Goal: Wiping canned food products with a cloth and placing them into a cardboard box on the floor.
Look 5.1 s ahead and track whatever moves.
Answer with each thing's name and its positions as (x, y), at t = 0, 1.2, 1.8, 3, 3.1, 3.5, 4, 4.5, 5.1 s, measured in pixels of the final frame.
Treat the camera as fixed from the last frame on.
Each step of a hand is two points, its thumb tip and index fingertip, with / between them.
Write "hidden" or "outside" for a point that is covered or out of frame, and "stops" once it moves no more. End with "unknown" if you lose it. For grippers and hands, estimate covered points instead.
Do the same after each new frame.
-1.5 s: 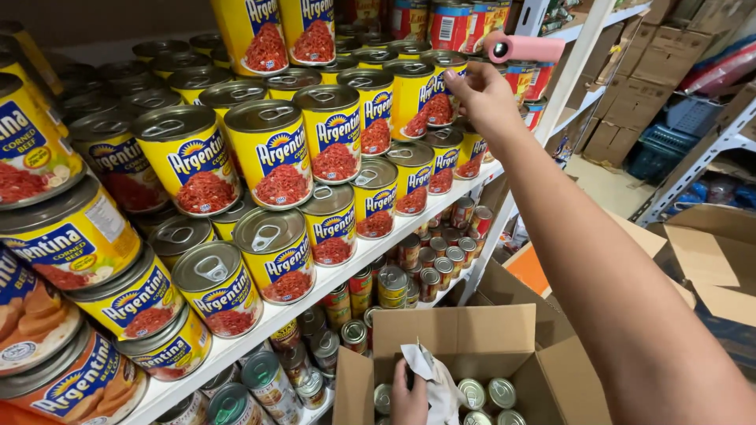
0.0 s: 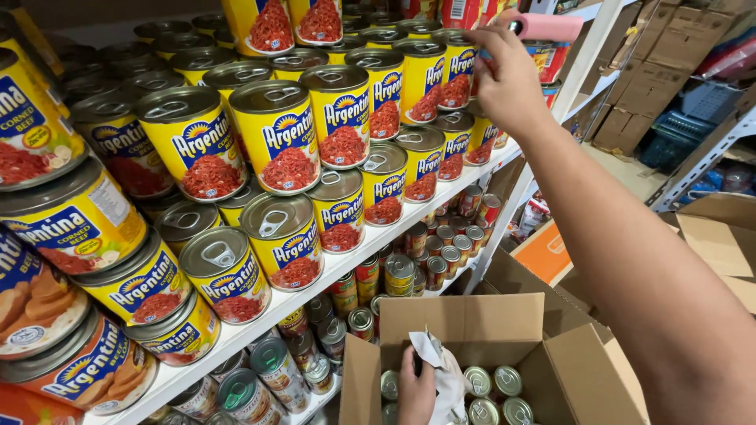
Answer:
white cloth with green pad: (442, 375) (423, 360) (410, 369) (447, 351) (460, 348) (458, 371) (485, 345) (471, 343) (463, 343)
yellow corned beef can: hidden outside outside (475, 360) (482, 359) (485, 362) (488, 364) (478, 363) (469, 359)
left hand: (430, 353)/(424, 343) (388, 355)/(404, 338) (376, 358)/(393, 342) (455, 355)/(445, 349) (474, 360)/(451, 337) (451, 351)/(451, 344) (491, 363)/(473, 334) (483, 362)/(463, 333) (474, 355)/(448, 331)
right hand: (478, 61)/(468, 33) (467, 422)/(464, 404) outside (467, 354)/(476, 341) (483, 346)/(476, 340) (512, 332)/(470, 329) (504, 338)/(477, 326) (493, 336)/(473, 328) (484, 339)/(468, 328)

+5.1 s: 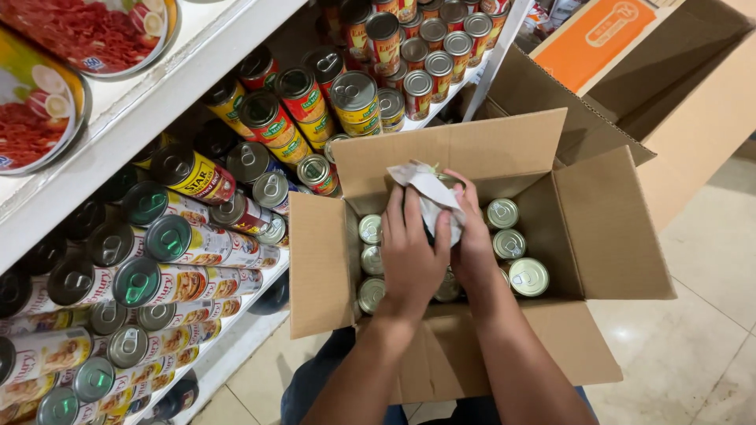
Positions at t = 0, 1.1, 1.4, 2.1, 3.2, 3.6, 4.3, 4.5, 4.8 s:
white cloth with green pad: (430, 198) (435, 213) (489, 208) (531, 229) (416, 234) (442, 212) (455, 209) (428, 220) (445, 218)
yellow corned beef can: (444, 210) (453, 214) (483, 205) (524, 218) (431, 217) (453, 207) (461, 209) (447, 221) (456, 211)
left hand: (443, 213)/(411, 184) (436, 211)/(421, 182) (500, 233)/(479, 191) (541, 236)/(524, 192) (397, 210)/(411, 195) (449, 220)/(424, 183) (464, 224)/(441, 188) (411, 204)/(430, 188) (441, 215)/(425, 187)
right hand: (463, 188)/(445, 174) (480, 191)/(456, 188) (516, 193)/(493, 186) (556, 207)/(528, 203) (462, 195)/(434, 193) (485, 194)/(445, 181) (490, 196)/(457, 189) (486, 194)/(442, 182) (492, 191)/(450, 180)

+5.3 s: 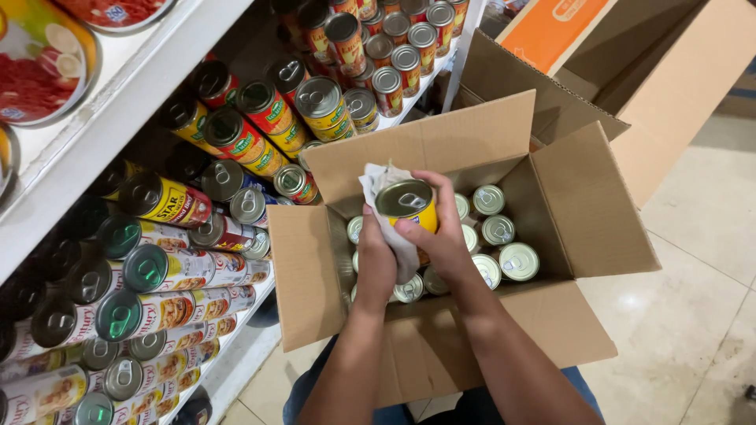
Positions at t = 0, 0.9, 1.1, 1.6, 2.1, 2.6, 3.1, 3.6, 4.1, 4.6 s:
white cloth with green pad: (387, 222) (411, 205) (412, 203) (402, 203) (399, 209) (399, 214) (394, 213) (420, 203) (419, 209) (409, 217)
yellow corned beef can: (409, 215) (426, 193) (426, 196) (421, 195) (417, 200) (419, 206) (413, 208) (434, 198) (427, 192) (424, 203)
left hand: (365, 208)/(398, 197) (421, 215)/(393, 182) (422, 215)/(391, 182) (415, 216)/(383, 186) (393, 206)/(380, 181) (389, 202)/(386, 178) (380, 202)/(374, 177) (430, 221)/(407, 192) (424, 223)/(398, 187) (410, 222)/(393, 192)
right hand: (400, 224)/(415, 175) (452, 182)/(423, 167) (445, 187)/(417, 166) (437, 187)/(419, 170) (446, 180)/(415, 167) (447, 181)/(410, 176) (440, 183)/(408, 173) (437, 199)/(419, 185) (425, 189)/(422, 166) (444, 180)/(424, 172)

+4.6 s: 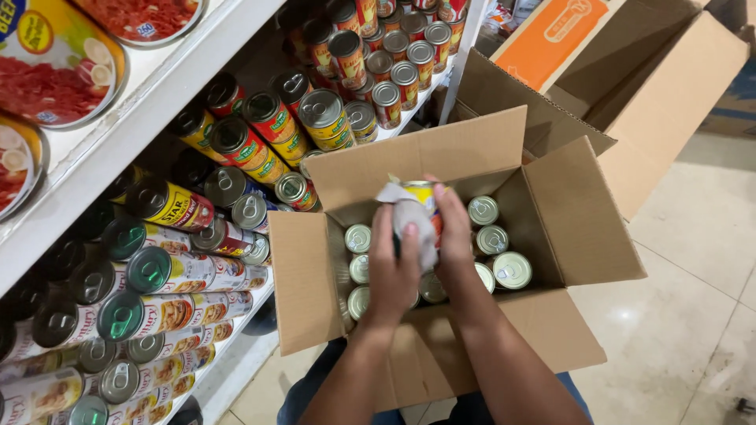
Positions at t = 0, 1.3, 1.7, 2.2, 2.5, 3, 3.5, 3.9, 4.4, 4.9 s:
white cloth with green pad: (409, 222) (417, 213) (430, 215) (419, 206) (440, 219) (387, 222) (419, 208) (400, 228) (388, 223) (399, 225)
yellow corned beef can: (423, 210) (448, 191) (455, 187) (449, 194) (444, 190) (405, 221) (433, 207) (428, 205) (406, 198) (417, 241)
left hand: (410, 227)/(394, 199) (422, 232)/(418, 216) (442, 237)/(435, 213) (425, 222)/(420, 199) (454, 243)/(461, 223) (371, 207)/(388, 195) (424, 223)/(401, 187) (396, 224)/(392, 203) (381, 221)/(380, 199) (394, 237)/(394, 221)
right hand: (442, 188)/(423, 180) (486, 182)/(440, 177) (490, 180)/(441, 179) (485, 183)/(441, 181) (475, 183)/(435, 190) (416, 208)/(403, 195) (434, 204)/(427, 191) (434, 196)/(436, 186) (409, 213)/(413, 174) (406, 237)/(398, 230)

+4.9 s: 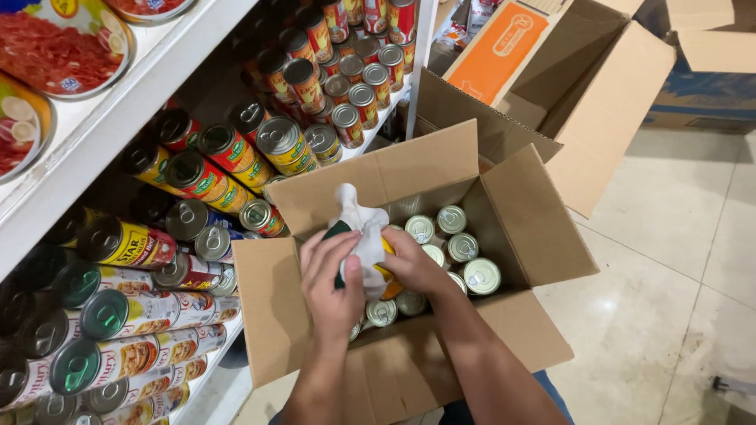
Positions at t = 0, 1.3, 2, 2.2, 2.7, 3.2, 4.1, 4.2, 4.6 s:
white cloth with green pad: (360, 242) (355, 257) (322, 281) (319, 289) (351, 273) (360, 284) (383, 241) (383, 241) (368, 262)
yellow corned beef can: (385, 254) (377, 232) (349, 232) (346, 242) (319, 132) outside hidden hidden hidden
left hand: (356, 254)/(356, 238) (334, 237)/(342, 234) (336, 278)/(327, 231) (325, 291)/(327, 236) (334, 268)/(343, 251) (356, 275)/(360, 254) (388, 254)/(380, 232) (388, 251)/(379, 229) (376, 271)/(370, 244)
right hand: (373, 251)/(366, 246) (373, 233)/(376, 202) (354, 262)/(357, 218) (349, 267)/(353, 227) (329, 184)/(337, 105) unknown

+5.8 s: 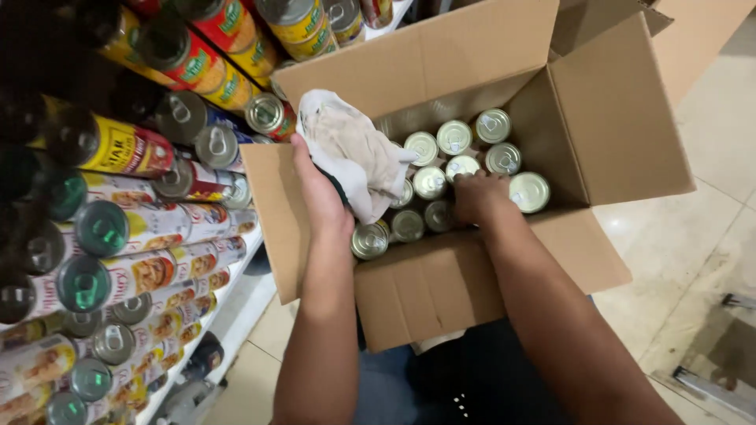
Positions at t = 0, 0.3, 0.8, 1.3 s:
white cloth with green pad: (351, 153) (362, 146) (445, 214) (514, 157)
yellow corned beef can: (484, 203) (458, 191) (489, 167) (600, 205)
left hand: (292, 140)/(317, 123) (309, 128)/(345, 112) (439, 147)/(455, 131) (534, 184)/(519, 125)
right hand: (459, 211)/(465, 179) (475, 202)/(461, 135) (511, 95)/(470, 113) (547, 107)/(523, 122)

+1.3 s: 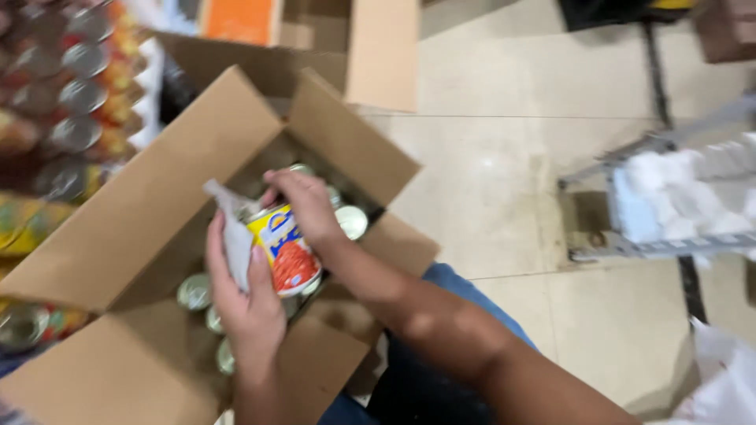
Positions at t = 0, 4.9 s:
yellow corned beef can: (285, 247) (398, 310)
right hand: (275, 174)/(269, 193) (366, 299)/(352, 275)

